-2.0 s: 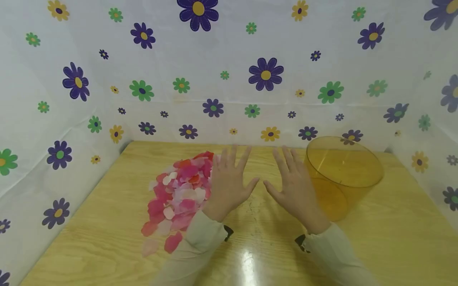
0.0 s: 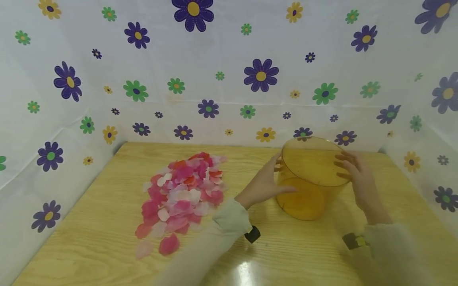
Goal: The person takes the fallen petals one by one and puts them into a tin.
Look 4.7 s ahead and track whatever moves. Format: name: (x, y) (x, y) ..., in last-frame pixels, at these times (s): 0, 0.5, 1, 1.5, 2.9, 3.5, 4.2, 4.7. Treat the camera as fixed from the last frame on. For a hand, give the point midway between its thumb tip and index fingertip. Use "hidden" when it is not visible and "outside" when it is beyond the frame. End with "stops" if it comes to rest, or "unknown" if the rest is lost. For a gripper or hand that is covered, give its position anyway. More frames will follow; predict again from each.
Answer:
translucent orange plastic tub: (311, 178) (286, 180) (282, 180) stops
left hand: (279, 166) (254, 169) (248, 169) unknown
right hand: (326, 155) (302, 157) (300, 155) (299, 156) (295, 154) stops

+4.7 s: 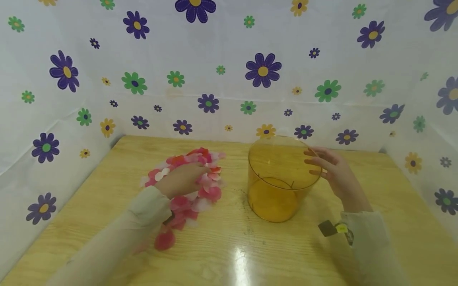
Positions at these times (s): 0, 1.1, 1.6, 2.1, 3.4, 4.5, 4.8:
deep pink and pale pink petal pair: (214, 193) (217, 193) (220, 185) (218, 176) (263, 140) (285, 163) (282, 204)
left hand: (207, 178) (215, 191) (217, 185) (213, 176) (253, 143) (273, 163) (273, 164)

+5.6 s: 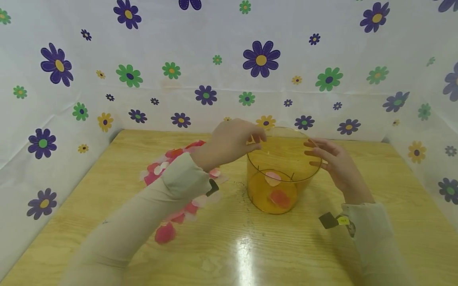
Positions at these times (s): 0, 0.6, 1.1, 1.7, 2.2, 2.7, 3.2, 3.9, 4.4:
whitish petal: hidden hidden hidden hidden hidden hidden (207, 153) (232, 136) (274, 151)
left hand: (253, 145) (205, 147) (199, 165) (207, 174) (209, 172) unknown

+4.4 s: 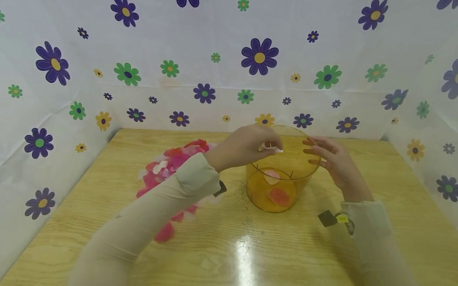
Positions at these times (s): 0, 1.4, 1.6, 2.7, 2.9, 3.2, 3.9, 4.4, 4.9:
whitish petal: (273, 149) (278, 185) stops
light pink petal: hidden hidden hidden hidden hidden hidden hidden (184, 152) (199, 131)
left hand: (267, 151) (248, 148) (223, 147) (183, 164) (182, 161) (183, 161) (185, 162) (183, 154) (201, 137)

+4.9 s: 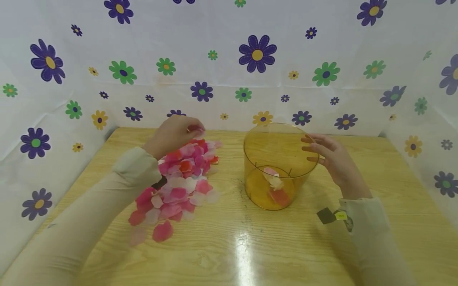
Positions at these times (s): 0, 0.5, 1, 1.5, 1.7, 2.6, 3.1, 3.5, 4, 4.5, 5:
light pink petal: (197, 130) (260, 139) (263, 198) stops
small bunch of red and pink petals: hidden hidden hidden hidden hidden hidden hidden hidden hidden (188, 142) (180, 136)
left hand: (198, 136) (256, 140) (264, 144) (227, 131) (203, 130) (187, 146) (185, 145) (183, 140) (187, 146) (188, 142) (181, 135)

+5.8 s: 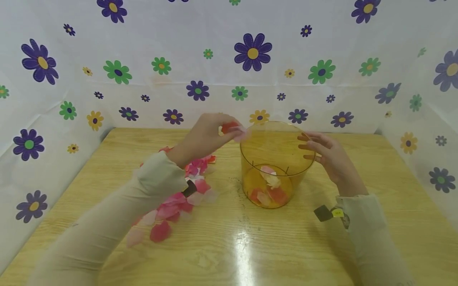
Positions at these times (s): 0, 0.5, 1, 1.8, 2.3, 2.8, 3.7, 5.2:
small bunch of red and pink petals: (235, 130) (264, 150) (268, 166) stops
left hand: (234, 134) (260, 153) (262, 154) (238, 141) (192, 141) (173, 155) (193, 153) (194, 145)

